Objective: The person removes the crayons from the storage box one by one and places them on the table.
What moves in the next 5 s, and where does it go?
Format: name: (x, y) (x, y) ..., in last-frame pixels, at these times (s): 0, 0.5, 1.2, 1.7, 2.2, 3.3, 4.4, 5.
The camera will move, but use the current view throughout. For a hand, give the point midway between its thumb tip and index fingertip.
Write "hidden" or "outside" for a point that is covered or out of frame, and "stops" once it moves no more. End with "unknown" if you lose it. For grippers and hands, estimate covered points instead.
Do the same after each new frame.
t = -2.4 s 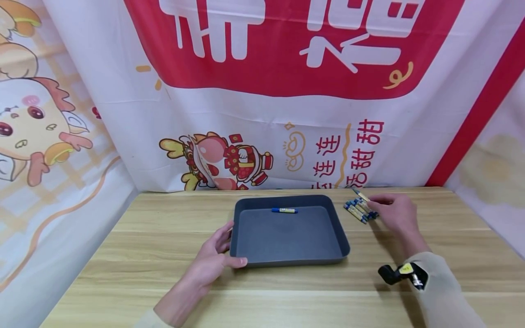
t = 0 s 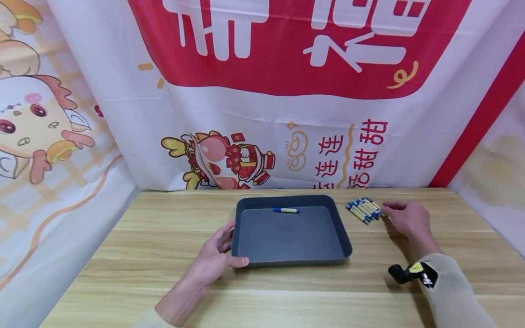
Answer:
blue crayon with yellow wrapper: (286, 210) (286, 210) (286, 210) (286, 210) (286, 210) (285, 212) (316, 195) (350, 190)
right hand: (379, 205) (362, 192) (324, 187) (304, 194) (293, 203) (288, 214) (319, 196) (352, 193)

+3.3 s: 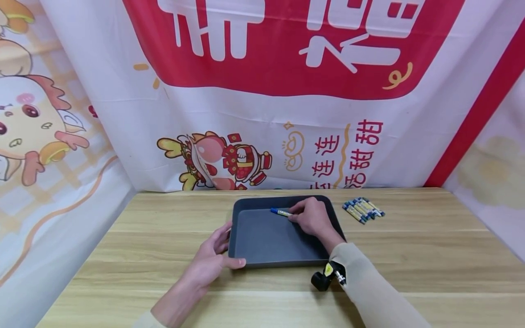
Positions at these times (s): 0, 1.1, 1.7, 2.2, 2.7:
blue crayon with yellow wrapper: (282, 212) (312, 195) (346, 190) (369, 194) hidden
right hand: (285, 214) (316, 196) (348, 193) (370, 197) unknown

